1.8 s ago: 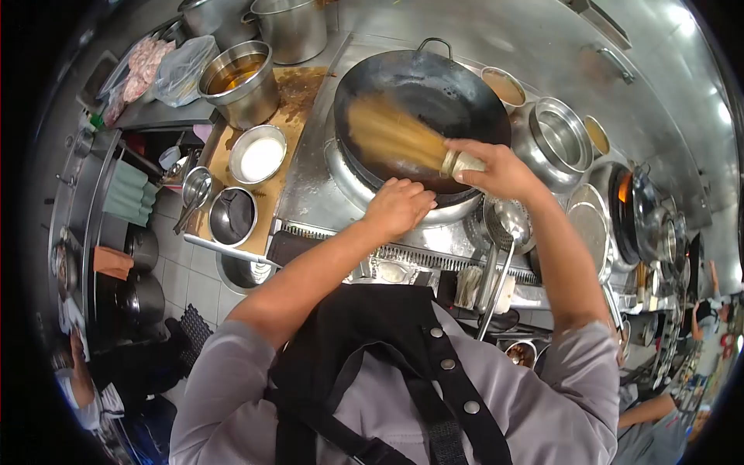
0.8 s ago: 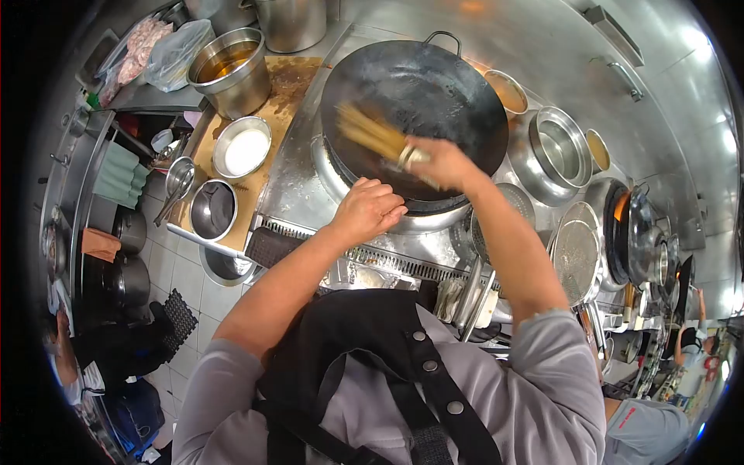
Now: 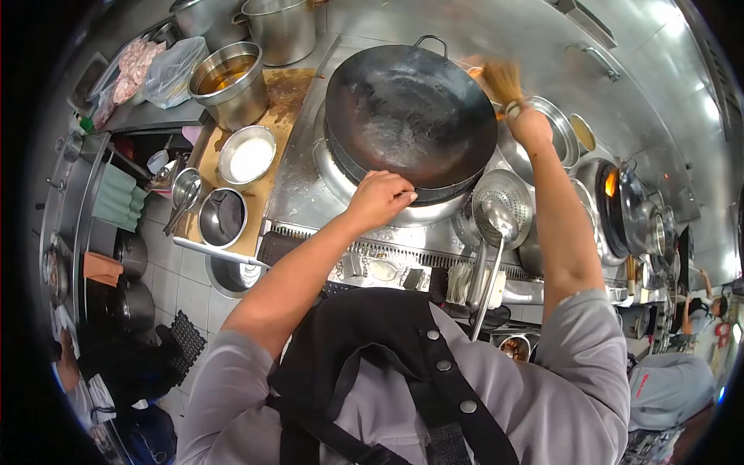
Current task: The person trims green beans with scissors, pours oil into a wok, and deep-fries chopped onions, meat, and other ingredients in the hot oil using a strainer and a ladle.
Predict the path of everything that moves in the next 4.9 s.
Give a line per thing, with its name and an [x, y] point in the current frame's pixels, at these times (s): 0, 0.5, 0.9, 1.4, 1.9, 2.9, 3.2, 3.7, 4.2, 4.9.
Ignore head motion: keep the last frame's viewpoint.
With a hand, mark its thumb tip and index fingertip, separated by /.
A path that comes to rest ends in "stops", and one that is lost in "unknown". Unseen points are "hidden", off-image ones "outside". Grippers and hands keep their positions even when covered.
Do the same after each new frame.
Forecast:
bamboo wok brush: [507, 91] [306, 199] [296, 215] stops
mesh strainer with wooden handle: [588, 215] [588, 215] [577, 243] [573, 225] [589, 222] [486, 54] [415, 109] [410, 111] stops
mesh strainer with wire handle: hidden hidden hidden [580, 244] [580, 244] [580, 244] [575, 238] [579, 232] [444, 88] [424, 115]
dark grey cloth: [223, 216] [223, 216] [223, 216] [223, 216] [223, 216] [223, 216] [223, 216] [223, 216] [228, 212] [235, 244]
left hand: [412, 195]/[408, 189] [302, 255]/[288, 226] [354, 248]/[356, 219] [421, 215]/[427, 194] [418, 219]/[426, 194] [424, 270]/[434, 223] [347, 212]/[372, 213] [294, 205]/[327, 207] [232, 210]/[208, 193] [215, 237]/[247, 221]
right hand: [506, 110]/[515, 101] [460, 333]/[469, 316] [600, 323]/[609, 317] [591, 338]/[599, 331] [601, 344]/[608, 341] [579, 295]/[597, 277] [569, 342]/[573, 337] [576, 263]/[578, 248] [429, 214]/[416, 198] [309, 270]/[300, 258]

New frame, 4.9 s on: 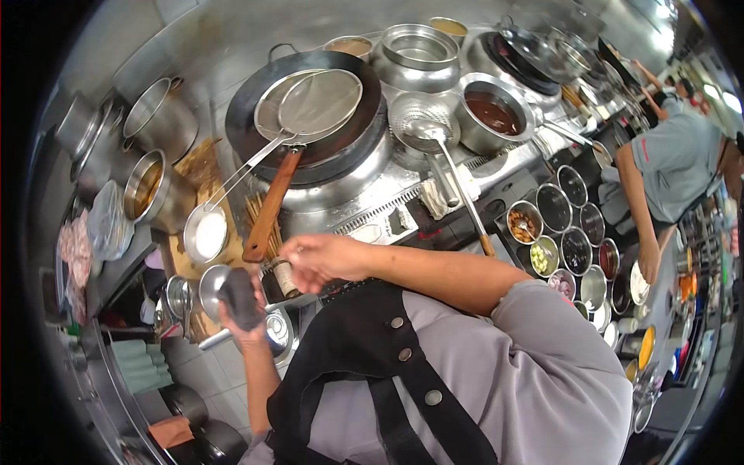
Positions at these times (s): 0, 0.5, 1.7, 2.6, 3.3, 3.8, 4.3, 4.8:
dark grey cloth: [241, 298] [369, 221] [467, 116] [423, 98] [398, 101] [393, 100] [388, 105] [413, 89]
wide-rimmed steel oil pot: [494, 114] [494, 114] [496, 109] [439, 75] [418, 73] [414, 70] [409, 61] [433, 77]
left hand: [219, 296]/[235, 268] [369, 199]/[369, 192] [479, 106]/[469, 102] [423, 79]/[408, 84] [386, 83]/[383, 87] [377, 85]/[379, 89] [370, 93]/[377, 94] [411, 67]/[408, 71]
right hand: [294, 250]/[285, 252] [464, 218]/[466, 209] [533, 117]/[531, 118] [479, 39]/[479, 40] [438, 15]/[440, 16] [417, 5]/[418, 4] [394, 0]/outside [473, 33]/[471, 28]

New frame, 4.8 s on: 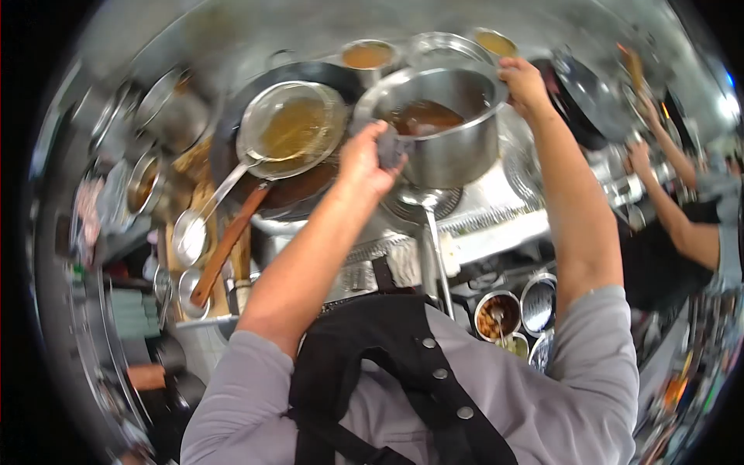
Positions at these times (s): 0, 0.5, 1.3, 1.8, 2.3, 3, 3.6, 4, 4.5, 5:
mesh strainer with wooden handle: [291, 134] [291, 134] [291, 134] [291, 134] [291, 134] [290, 135] [313, 100] [516, 156] [524, 151] [524, 151]
mesh strainer with wire handle: [288, 122] [288, 122] [288, 122] [288, 122] [288, 122] [292, 127] [311, 91] [521, 152] [530, 154] [530, 154]
dark grey cloth: [387, 145] [471, 166] [279, 220] [260, 264] [193, 298] [193, 298] [193, 298] [193, 298] [193, 298] hidden
wide-rimmed steel oil pot: [436, 120] [509, 157] [508, 174] stops
white towel: hidden hidden hidden hidden [466, 364] [481, 409] [489, 405] [491, 408] [485, 394] [485, 394]
left hand: [382, 120]/[382, 122] [486, 151]/[476, 145] [282, 243]/[275, 214] [257, 293]/[245, 266] [177, 265]/[170, 250] [206, 240]/[232, 241] [338, 285]/[330, 276] [509, 303]/[514, 293] [456, 364]/[465, 346] [282, 225]/[281, 220]
right hand: [497, 69]/[497, 60] [569, 153]/[573, 150] [424, 312]/[427, 294] [422, 367]/[426, 362] [479, 372]/[474, 374] [459, 403]/[458, 406] [468, 414]/[476, 411] [466, 420]/[465, 419] [431, 438]/[432, 436] [404, 427]/[408, 425]

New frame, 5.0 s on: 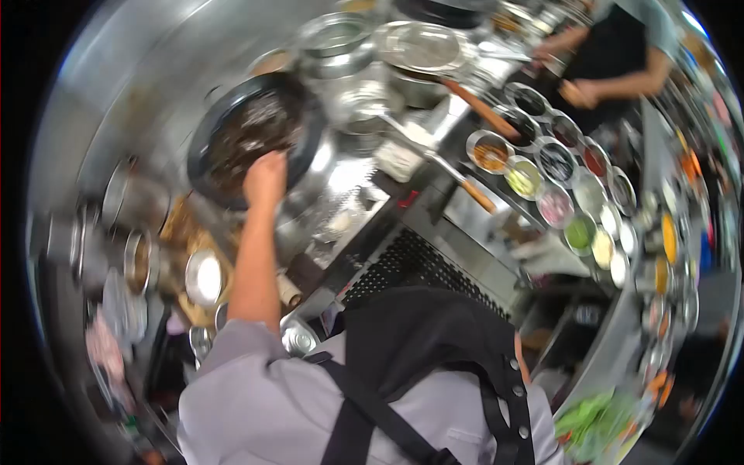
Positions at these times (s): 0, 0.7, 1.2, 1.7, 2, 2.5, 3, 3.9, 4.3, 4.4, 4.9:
steel bowl of pale pink meat: hidden [656, 319] [656, 319] [656, 319] [659, 325] [623, 383] stops
steel bowl with orange-red block: hidden [664, 327] [664, 327] [664, 327] [664, 327] [668, 327] [649, 332] [638, 344] stops
small steel onion bowl: hidden [667, 354] [667, 354] [667, 354] [667, 354] [667, 354] [667, 354] [667, 353] [668, 333] [670, 329] [673, 315]
left hand: [283, 154]/[279, 160] outside [614, 438]/[617, 431] [647, 332]/[646, 329] [656, 319]/[658, 309] [658, 349]/[666, 348] [648, 359]/[649, 361] [658, 351]/[657, 351] [658, 336]/[659, 336] [659, 333]/[661, 333] [625, 317]/[620, 320]
right hand: [500, 325]/[502, 323] [481, 395]/[482, 393] [578, 424]/[589, 414] [592, 422]/[598, 417] [589, 414]/[595, 413] [579, 423]/[586, 421] [578, 421]/[584, 421] [576, 421]/[582, 421] [580, 420]/[585, 420] [583, 418]/[587, 419] [641, 363]/[646, 359]

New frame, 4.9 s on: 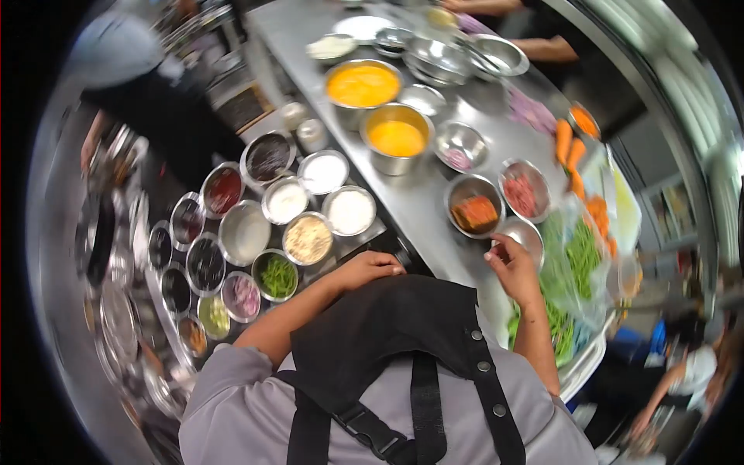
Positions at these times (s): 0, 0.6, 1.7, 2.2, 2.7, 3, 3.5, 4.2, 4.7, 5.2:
mesh strainer with wooden handle: [119, 326] [119, 326] [131, 425] outside [182, 464] stops
small steel onion bowl: [460, 148] [463, 135] [147, 399] [136, 453] [215, 401] [324, 338] [433, 213] [436, 196] stops
left hand: [397, 268]/[401, 269] [212, 395]/[217, 393] outside outside outside [302, 419]/[306, 418] [339, 384]/[338, 384] [359, 415]/[354, 414] [373, 446]/[371, 446] outside
right hand: [492, 252]/[495, 234] [480, 135]/[477, 128] [157, 422]/[130, 408] unknown

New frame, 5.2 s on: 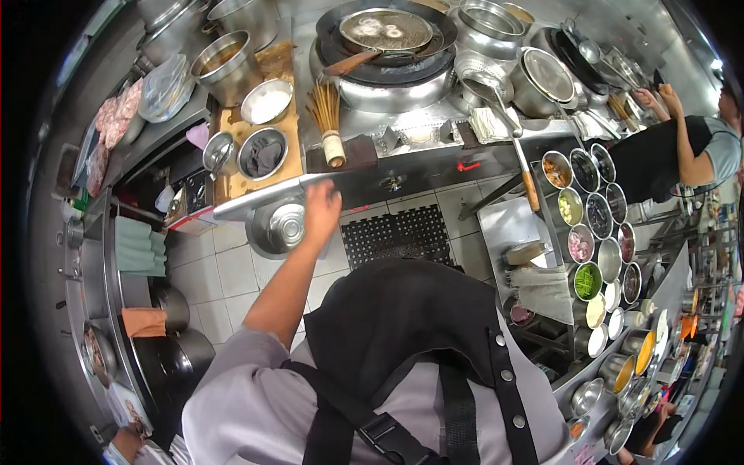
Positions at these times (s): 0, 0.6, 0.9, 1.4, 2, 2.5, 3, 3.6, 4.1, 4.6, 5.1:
bamboo wok brush: [328, 123] [337, 119] [333, 111] [355, 24] stops
mesh strainer with wooden handle: [386, 30] [386, 30] [386, 30] [387, 28] [390, 9] [379, 29] [384, 29] [378, 29] [382, 18] [392, 3] [417, 8]
long steel ladle: [485, 81] [485, 81] [485, 80] [494, 53] outside outside outside outside outside outside outside
left hand: [338, 196]/[332, 186] [344, 146]/[318, 136] [332, 149]/[315, 131] [358, 38]/[378, 44] [395, 46]/[397, 36] [375, 41]/[386, 48] [382, 37]/[392, 44] [381, 39]/[391, 44] [387, 40]/[396, 43] [405, 44]/[403, 31] [466, 57]/[457, 42]
right hand: [487, 324]/[489, 320] [523, 220]/[515, 218] [538, 180]/[523, 184] [532, 155]/[534, 139] [483, 62]/[484, 37] [478, 72]/[480, 50] [488, 72]/[490, 50] [468, 62]/[469, 41] [479, 45]/[480, 24] [483, 42]/[485, 22] [535, 46]/[536, 50]

